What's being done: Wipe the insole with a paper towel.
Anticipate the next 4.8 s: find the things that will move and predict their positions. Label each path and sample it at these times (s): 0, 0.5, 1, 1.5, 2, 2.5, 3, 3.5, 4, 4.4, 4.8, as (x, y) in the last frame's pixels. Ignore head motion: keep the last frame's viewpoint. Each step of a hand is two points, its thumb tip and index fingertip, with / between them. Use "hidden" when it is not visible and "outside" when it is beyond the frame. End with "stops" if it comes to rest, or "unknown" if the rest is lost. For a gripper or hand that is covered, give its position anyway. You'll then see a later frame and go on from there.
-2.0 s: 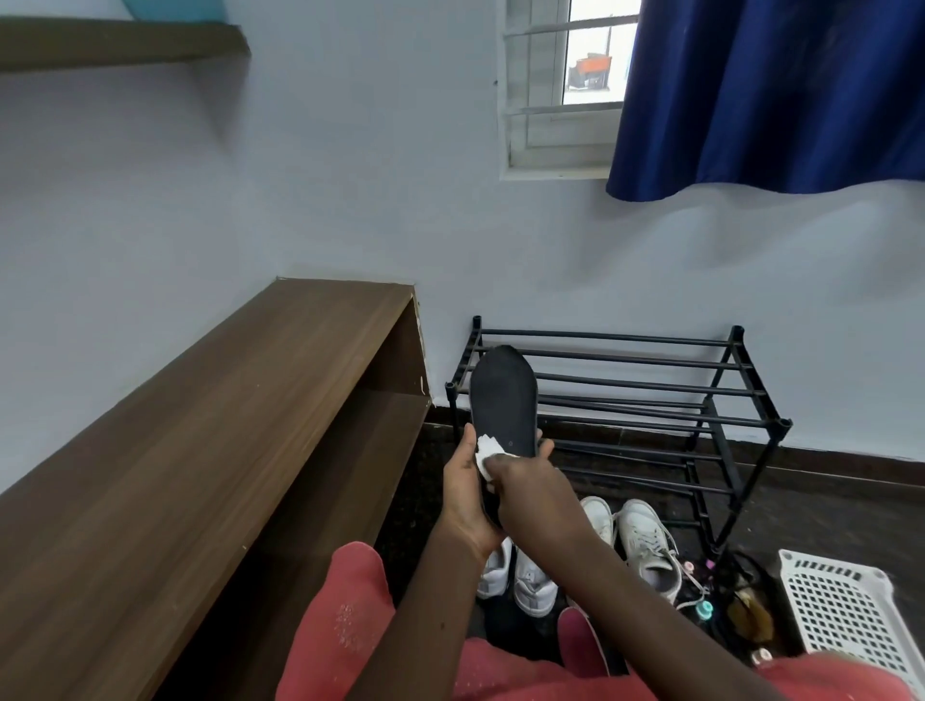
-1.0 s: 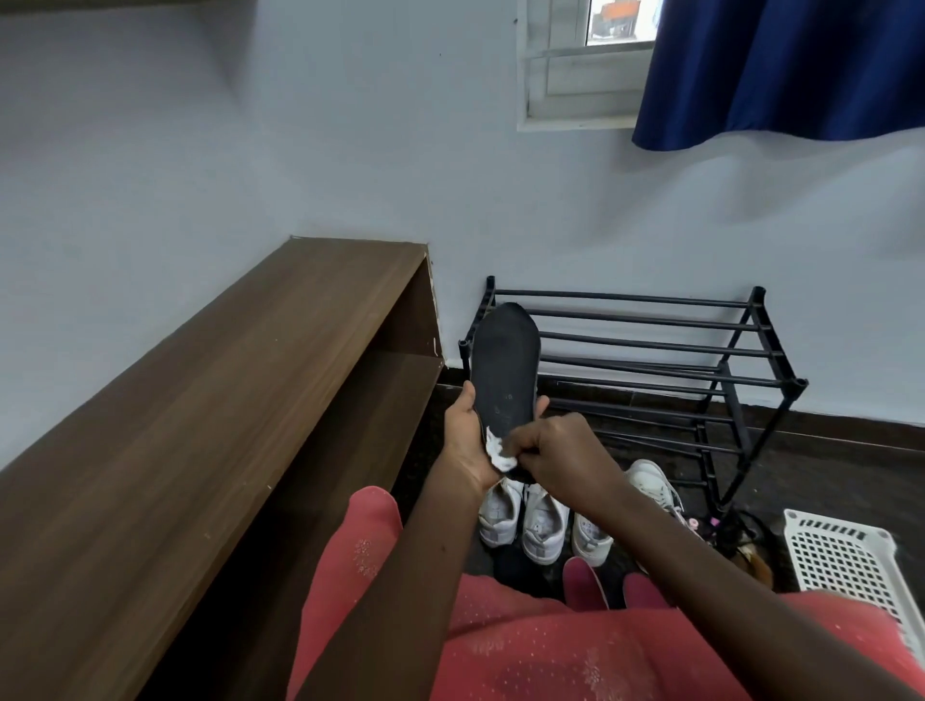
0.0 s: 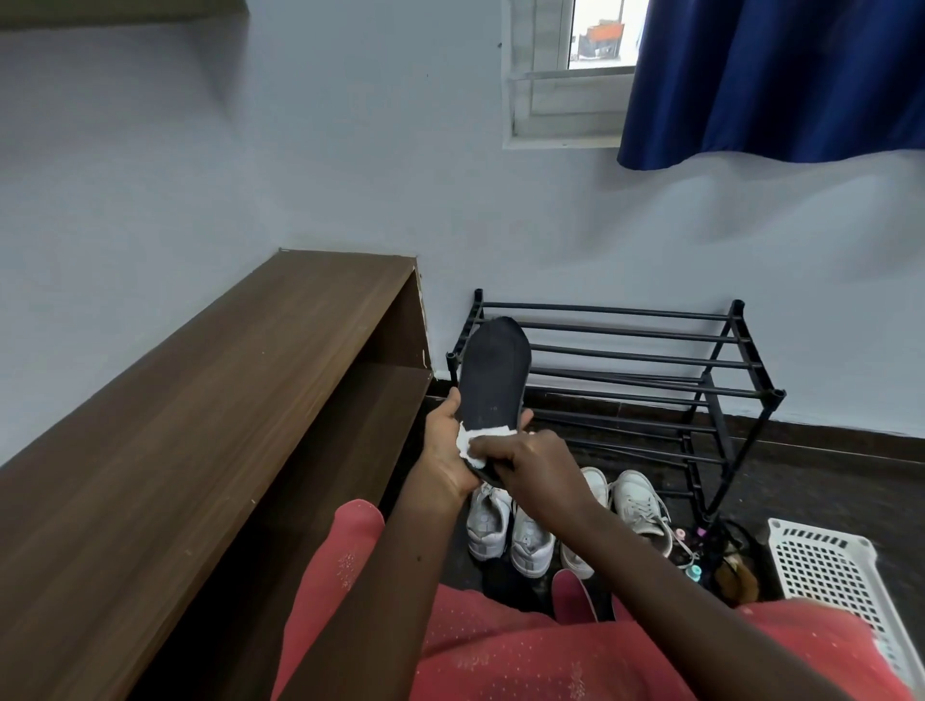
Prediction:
black shoe insole: (491, 402) (505, 409) (512, 407) (491, 389) (488, 386) (499, 404) (506, 415) (484, 408) (487, 424) (478, 424) (483, 438)
crumpled white paper towel: (477, 441) (482, 436) (485, 427) (482, 458) (477, 476) (470, 456) (487, 386) (469, 447) (479, 402) (459, 459) (473, 393)
left hand: (460, 388)/(508, 395) (467, 399)/(522, 411) (477, 401)/(521, 424) (457, 379)/(511, 390) (453, 380)/(506, 388) (463, 394)/(519, 407) (469, 397)/(521, 400) (449, 390)/(501, 401) (469, 387)/(512, 389) (461, 387)/(500, 392) (459, 395)/(507, 398)
right hand: (494, 461)/(468, 459) (502, 441)/(481, 449) (501, 428)/(483, 440) (483, 471)/(479, 470) (491, 469)/(475, 455) (483, 447)/(476, 412) (503, 379)/(502, 350) (480, 438)/(470, 410) (490, 397)/(490, 375) (475, 450)/(462, 428) (487, 380)/(481, 359)

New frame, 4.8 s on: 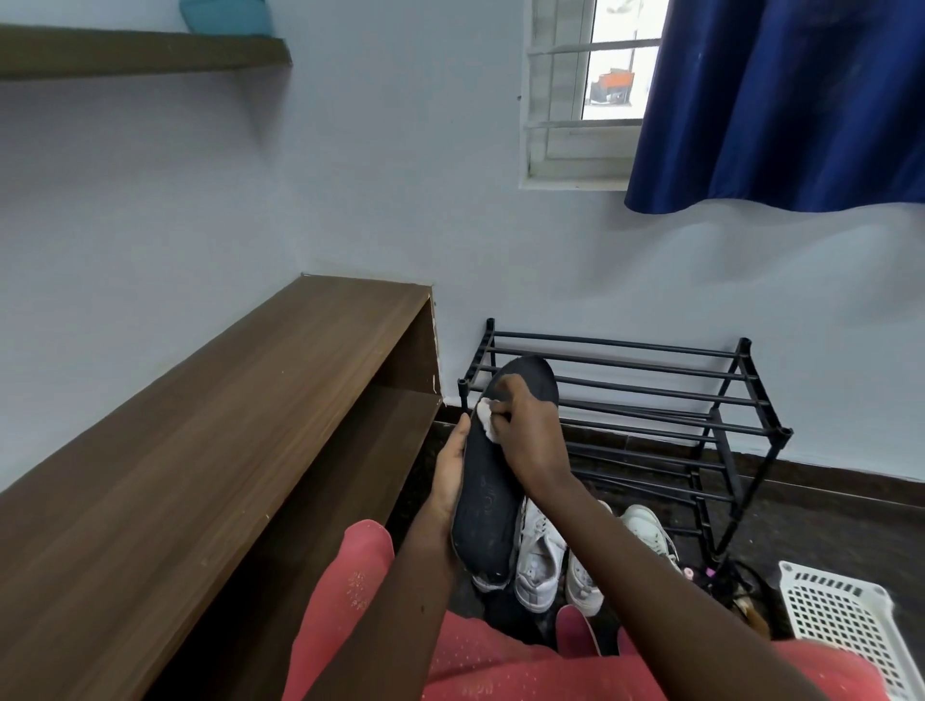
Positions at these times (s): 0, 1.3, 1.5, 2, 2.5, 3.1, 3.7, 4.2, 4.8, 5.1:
black shoe insole: (496, 463) (515, 505) (517, 507) (505, 507) (514, 519) (502, 506) (492, 508) (509, 521) (504, 502) (498, 501)
crumpled white paper towel: (487, 418) (487, 448) (494, 405) (476, 451) (514, 384) (482, 436) (465, 469) (512, 391) (504, 393) (520, 384)
left hand: (473, 419)/(520, 424) (468, 410)/(532, 431) (486, 407)/(539, 423) (455, 405)/(520, 437) (491, 414)/(538, 443) (466, 397)/(525, 436) (440, 398)/(504, 446) (484, 407)/(536, 433) (470, 402)/(526, 424) (470, 395)/(524, 420)
right hand: (501, 406)/(496, 386) (498, 433)/(494, 422) (505, 400)/(503, 387) (483, 441)/(478, 416) (532, 386)/(527, 357) (487, 428)/(479, 391) (476, 459)/(464, 423) (529, 390)/(524, 358) (516, 391)/(514, 359) (533, 387)/(527, 361)

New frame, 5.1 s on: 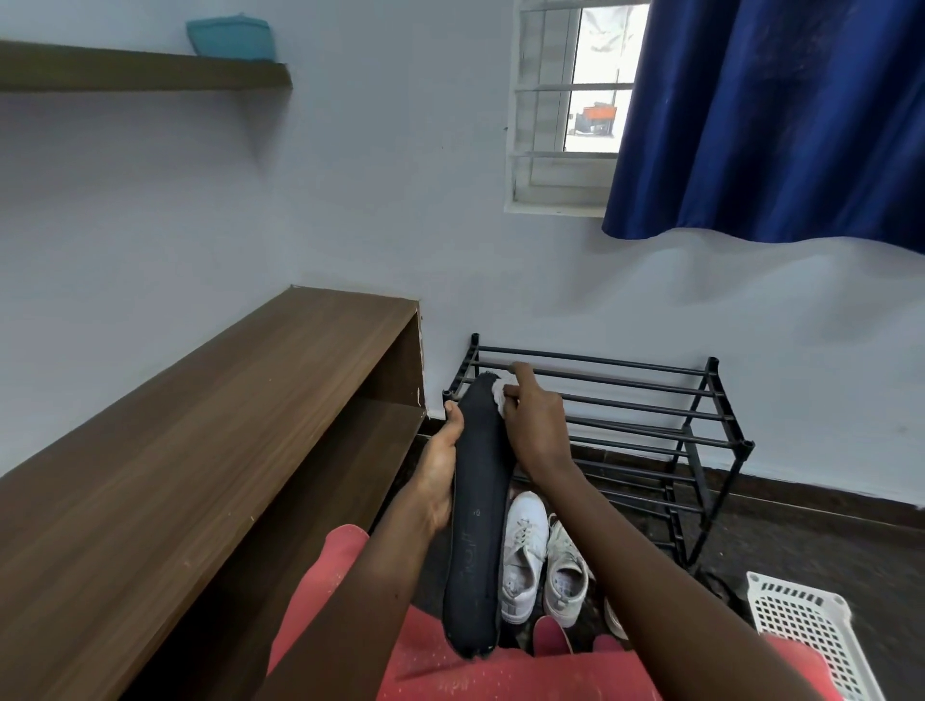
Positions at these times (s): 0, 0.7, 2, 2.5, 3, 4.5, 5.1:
black shoe insole: (478, 502) (486, 504) (484, 525) (484, 525) (490, 531) (483, 519) (476, 513)
crumpled white paper towel: (502, 392) (508, 385) (476, 388) (458, 426) (496, 396) (483, 411) (443, 441)
left hand: (454, 401)/(504, 426) (462, 402)/(512, 429) (447, 397)/(507, 416) (438, 392)/(492, 420) (449, 405)/(506, 420) (440, 400)/(499, 419) (421, 400)/(479, 429)
right hand: (513, 395)/(508, 371) (523, 384)/(524, 354) (486, 395)/(478, 389) (453, 428)/(442, 429) (501, 408)/(494, 404) (483, 409)/(505, 364) (457, 444)/(459, 404)

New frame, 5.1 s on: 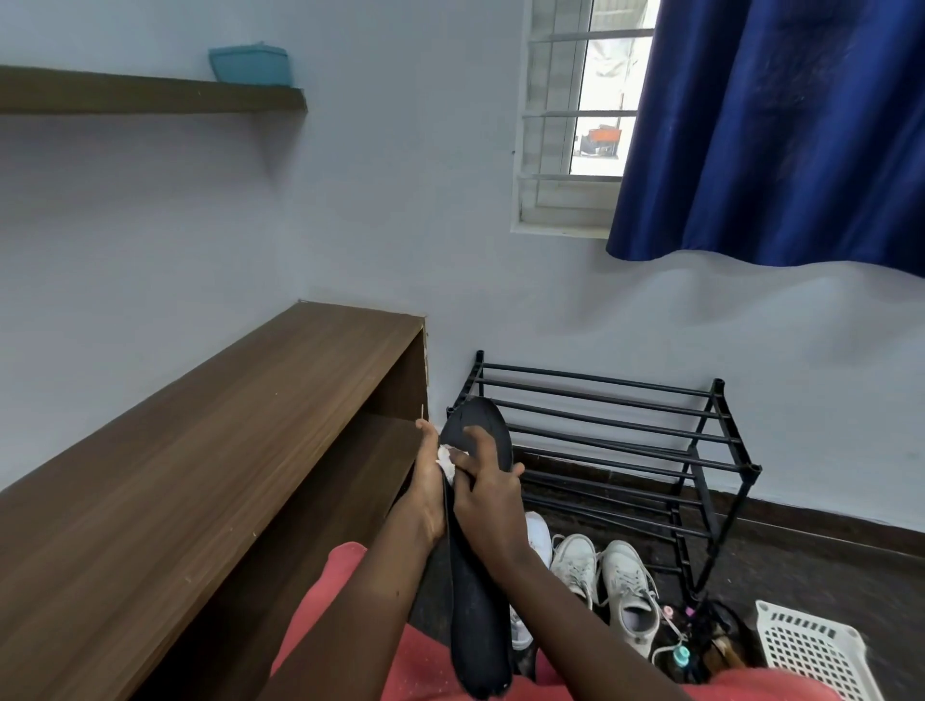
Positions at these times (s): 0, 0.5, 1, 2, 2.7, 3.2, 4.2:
black shoe insole: (478, 533) (482, 538) (480, 532) (480, 500) (477, 525) (472, 520) (465, 514)
crumpled white paper towel: (447, 460) (445, 465) (450, 463) (478, 406) (475, 442) (463, 493) (467, 500)
left hand: (426, 417)/(483, 448) (440, 431)/(484, 455) (451, 432)/(488, 447) (442, 414)/(500, 428) (441, 441)/(499, 458) (431, 439)/(490, 460) (418, 438)/(480, 456)
right hand: (461, 463)/(464, 422) (462, 471)/(459, 429) (463, 460)/(460, 417) (496, 405)/(495, 380) (490, 434)/(489, 408) (485, 484)/(481, 463) (494, 493)/(485, 485)

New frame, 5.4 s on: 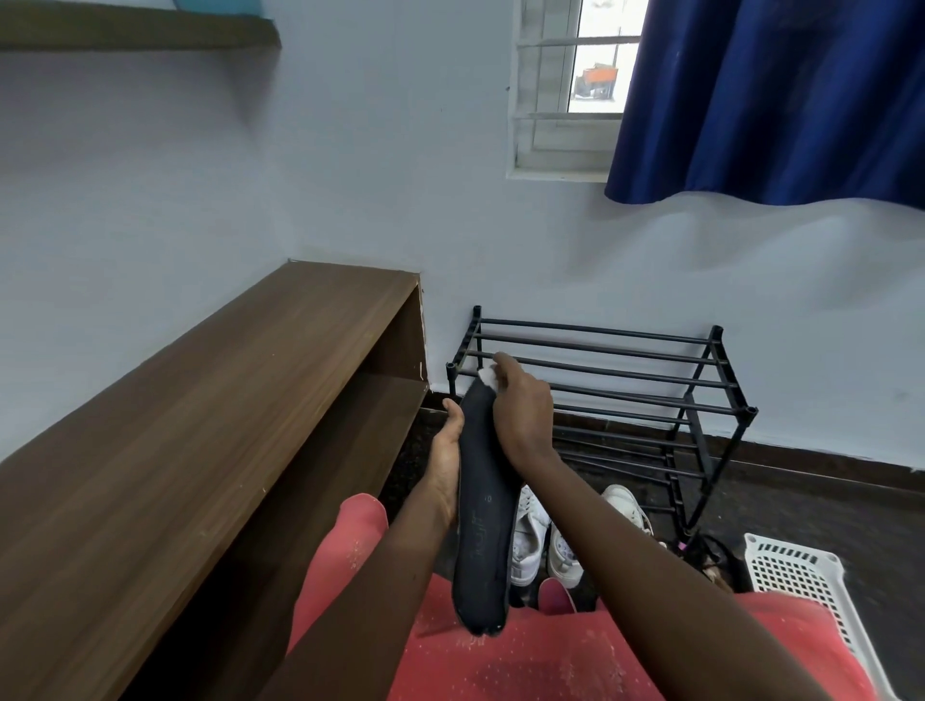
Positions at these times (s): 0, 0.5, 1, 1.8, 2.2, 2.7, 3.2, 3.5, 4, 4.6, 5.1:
black shoe insole: (487, 491) (486, 475) (474, 457) (478, 415) (469, 401) (473, 391) (481, 404) (466, 391) (456, 399) (436, 393) (465, 381)
crumpled white paper towel: (488, 377) (461, 412) (448, 426) (458, 410) (444, 418) (452, 417) (462, 389) (445, 420) (450, 455) (439, 465) (440, 404)
left hand: (452, 398)/(508, 412) (453, 392)/(496, 407) (428, 379)/(474, 405) (445, 366)/(484, 373) (432, 364)/(482, 371) (431, 368)/(484, 384) (437, 380)/(491, 382) (430, 368)/(491, 389) (419, 376)/(475, 393) (398, 379)/(454, 378) (426, 377)/(477, 386)
right hand: (511, 382)/(496, 356) (471, 405)/(473, 362) (465, 423)/(459, 390) (479, 401)/(456, 407) (458, 422)/(444, 429) (466, 407)/(456, 391) (468, 380)/(481, 338) (459, 418)/(458, 371) (454, 458)/(457, 445) (450, 470)/(436, 456) (446, 400)/(437, 388)

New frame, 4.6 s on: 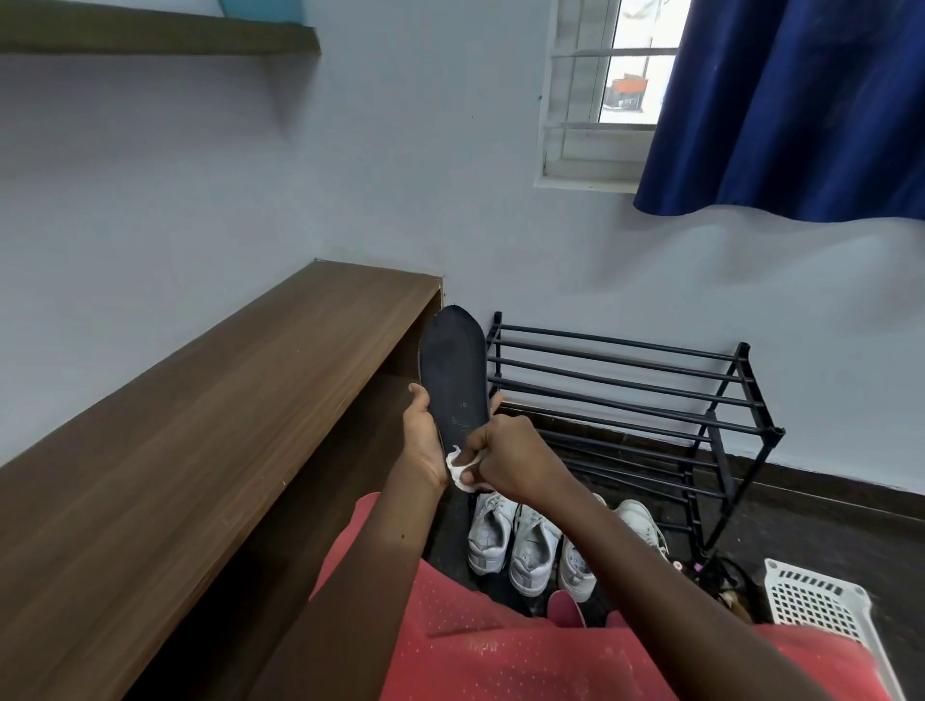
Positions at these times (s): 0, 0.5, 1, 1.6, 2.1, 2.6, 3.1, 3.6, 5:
black shoe insole: (457, 396) (486, 386) (460, 385) (464, 390) (457, 381) (459, 380) (463, 395) (479, 393) (495, 431)
crumpled white paper towel: (458, 468) (462, 408) (455, 455) (464, 441) (465, 456) (469, 460) (469, 435) (485, 412) (475, 426)
left hand: (421, 380)/(476, 382) (448, 380)/(499, 391) (424, 378)/(476, 382) (425, 378)/(481, 388) (418, 378)/(473, 379) (422, 385)/(478, 385) (422, 389)/(481, 396) (436, 381)/(495, 397) (455, 420)/(505, 430)
right hand: (469, 473)/(456, 458) (468, 403)/(459, 392) (474, 451)/(448, 446) (480, 438)/(464, 438) (478, 456)/(457, 449) (486, 460)/(466, 457) (479, 438)/(466, 433) (491, 417)/(489, 423) (491, 420)/(477, 418)

